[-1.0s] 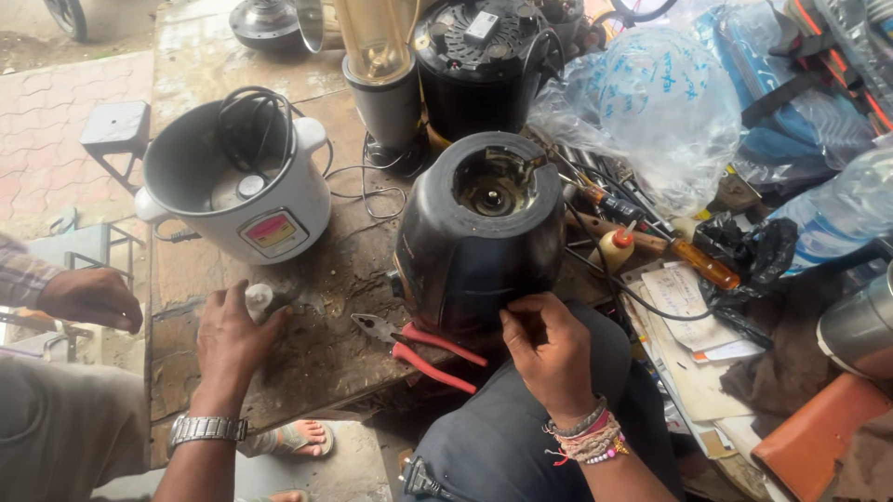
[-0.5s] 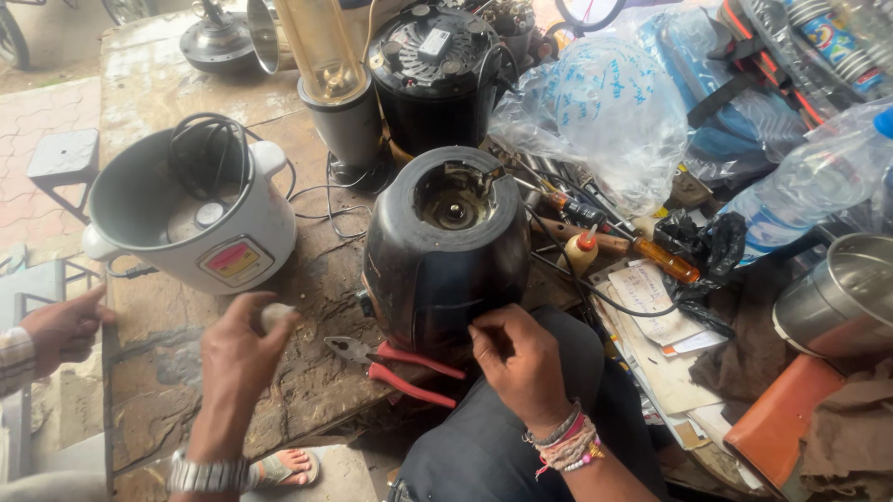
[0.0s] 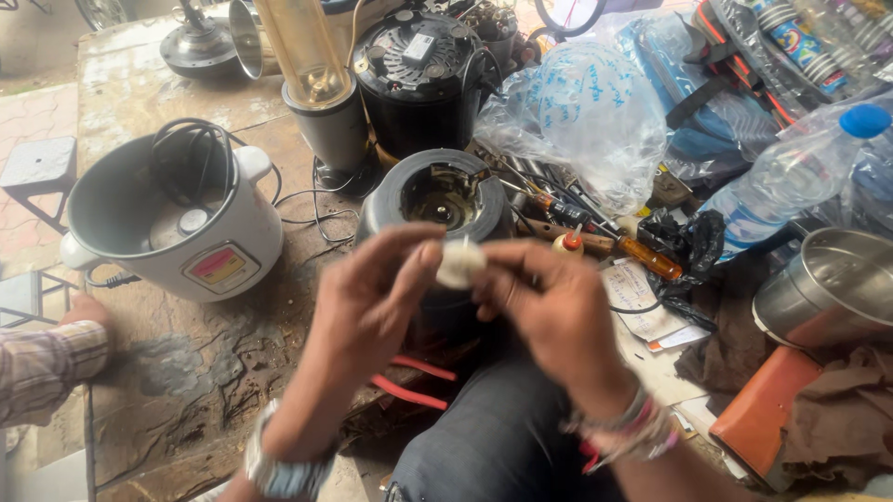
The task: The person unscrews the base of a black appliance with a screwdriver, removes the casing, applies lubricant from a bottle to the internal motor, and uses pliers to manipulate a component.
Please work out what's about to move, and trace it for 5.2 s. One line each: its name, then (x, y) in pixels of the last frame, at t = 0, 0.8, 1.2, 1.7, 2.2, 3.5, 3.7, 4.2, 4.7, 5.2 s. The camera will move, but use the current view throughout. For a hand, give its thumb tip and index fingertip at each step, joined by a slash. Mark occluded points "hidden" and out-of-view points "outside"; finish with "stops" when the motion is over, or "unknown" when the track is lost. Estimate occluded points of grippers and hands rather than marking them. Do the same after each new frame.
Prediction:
small white plastic coupler: (459, 262) (448, 181) (437, 202) (440, 215) stops
red-handled pliers: (407, 379) (407, 379) (407, 379) (407, 379) (407, 379) (375, 372) (363, 338) (404, 364) (422, 117) (425, 161)
left hand: (434, 254)/(444, 238) (429, 163)/(435, 153) (420, 151)/(419, 131) (433, 181)/(436, 169) (433, 224)/(443, 198) (446, 287)/(425, 196) (448, 287)/(423, 203) (439, 287)/(430, 190) (439, 291)/(428, 205) (438, 289)/(432, 204)
right hand: (476, 272)/(468, 248) (468, 176)/(456, 182) (468, 202)/(450, 191) (472, 210)/(445, 207) (463, 217)/(447, 216) (406, 414)/(411, 394) (350, 394)/(365, 364) (415, 286)/(399, 275) outside/(426, 36) (396, 11)/outside

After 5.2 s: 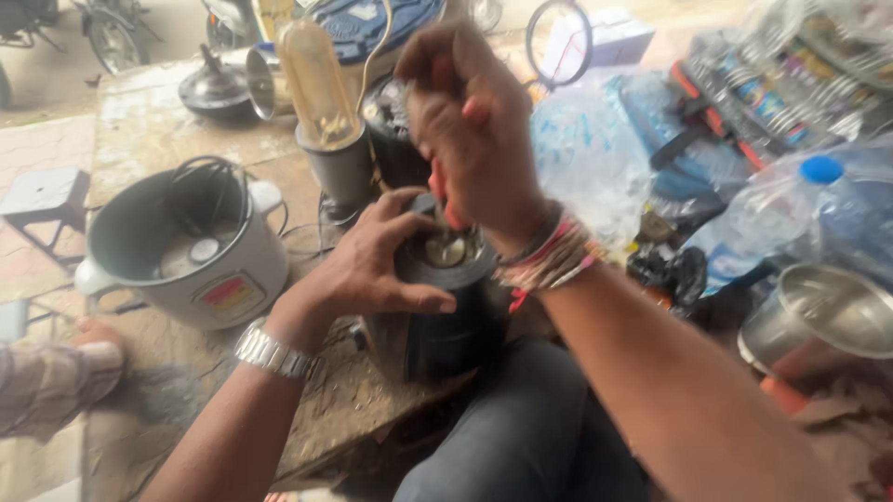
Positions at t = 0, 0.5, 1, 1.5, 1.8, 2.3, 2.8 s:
red-handled pliers: (448, 195) (543, 169) (641, 237) (625, 243) (582, 239) stops
left hand: (446, 310)/(440, 229) (443, 306)/(434, 230) (446, 310)/(439, 229) (448, 307)/(448, 220) (446, 308)/(465, 226) (445, 308)/(450, 225) (445, 301)/(432, 175)
right hand: (423, 66)/(408, 56) (599, 45)/(582, 87) (653, 127)/(660, 126) (679, 196)/(694, 215) (647, 244)/(711, 226) (437, 475)/(432, 446) (484, 485)/(479, 456)

